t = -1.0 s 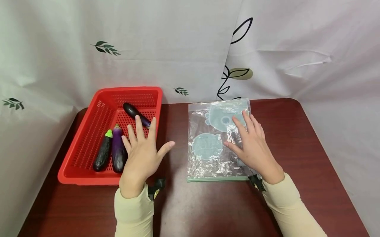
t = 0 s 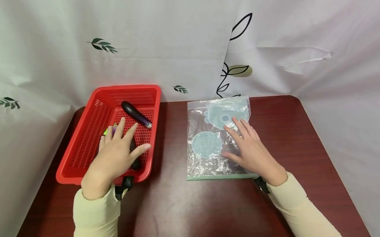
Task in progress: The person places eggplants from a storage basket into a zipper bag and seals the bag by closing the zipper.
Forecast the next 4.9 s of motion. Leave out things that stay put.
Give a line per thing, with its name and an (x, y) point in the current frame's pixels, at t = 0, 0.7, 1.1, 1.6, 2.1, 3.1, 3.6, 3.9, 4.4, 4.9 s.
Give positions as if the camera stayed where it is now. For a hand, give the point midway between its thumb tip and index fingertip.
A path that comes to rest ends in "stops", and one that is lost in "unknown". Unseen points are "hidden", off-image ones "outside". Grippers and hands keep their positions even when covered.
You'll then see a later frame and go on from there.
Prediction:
slim black eggplant with green stem: (134, 150) (134, 150) (134, 150) (134, 150) (134, 150) (134, 150) (134, 149) (132, 149) (129, 145) (125, 142)
left hand: (139, 134) (124, 132) (121, 134) (123, 139) (129, 146) (131, 149) (129, 147) (127, 147) (123, 142) (117, 139)
right hand: (222, 142) (218, 153) (216, 157) (217, 164) (216, 169) (218, 168) (219, 172) (221, 173) (225, 174) (224, 172)

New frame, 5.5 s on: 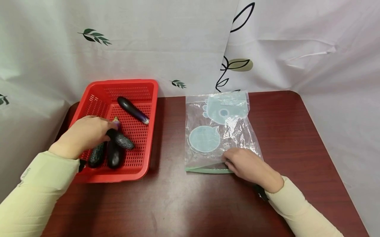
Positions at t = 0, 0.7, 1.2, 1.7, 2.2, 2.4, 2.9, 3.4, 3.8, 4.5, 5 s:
slim black eggplant with green stem: (117, 137) (112, 136) (113, 135) (118, 136) (123, 138) (126, 138) (134, 141) (142, 144) (148, 149) (160, 154) (167, 158)
left hand: (107, 138) (96, 138) (97, 138) (102, 141) (108, 142) (110, 142) (118, 145) (128, 149) (136, 156) (149, 162) (156, 166)
right hand: (225, 165) (224, 161) (222, 162) (220, 161) (218, 158) stops

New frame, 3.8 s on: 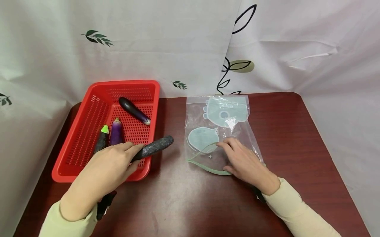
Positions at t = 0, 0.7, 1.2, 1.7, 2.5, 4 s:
slim black eggplant with green stem: (150, 149) (162, 155) (169, 159) (176, 162) (189, 168) (199, 165)
left hand: (138, 157) (150, 163) (158, 166) (164, 170) (177, 177) (191, 174)
right hand: (218, 157) (219, 158) (219, 158) (219, 157) (219, 157) (221, 149)

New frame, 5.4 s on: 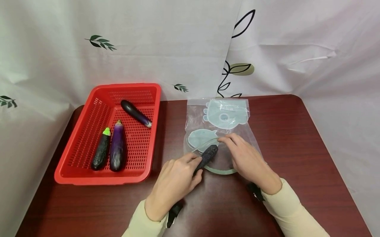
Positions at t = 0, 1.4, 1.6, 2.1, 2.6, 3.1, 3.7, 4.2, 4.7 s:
slim black eggplant with green stem: (204, 160) (207, 157) (209, 157) (212, 156) (214, 153) (217, 151) (219, 148) (220, 145) (222, 142)
left hand: (198, 165) (204, 161) (206, 160) (209, 157) (209, 154) (211, 156) (212, 155) (215, 153) (215, 150)

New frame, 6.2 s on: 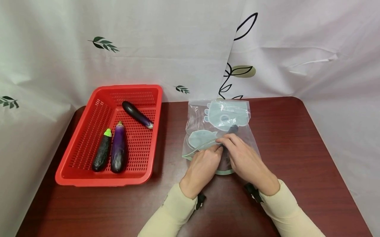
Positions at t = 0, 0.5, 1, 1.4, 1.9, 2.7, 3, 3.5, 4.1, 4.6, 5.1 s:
left hand: (218, 152) (219, 153) (217, 154) (216, 154) (214, 156) (213, 155) (211, 155) (205, 157) (187, 155) (171, 150) (160, 148)

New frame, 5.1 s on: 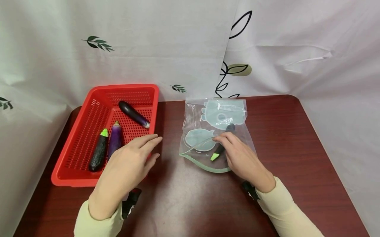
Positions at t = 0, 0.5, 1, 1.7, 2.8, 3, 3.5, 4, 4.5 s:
left hand: (156, 148) (145, 142) (135, 138) (123, 126) (118, 118) (118, 117) (119, 117) (119, 116) (121, 112)

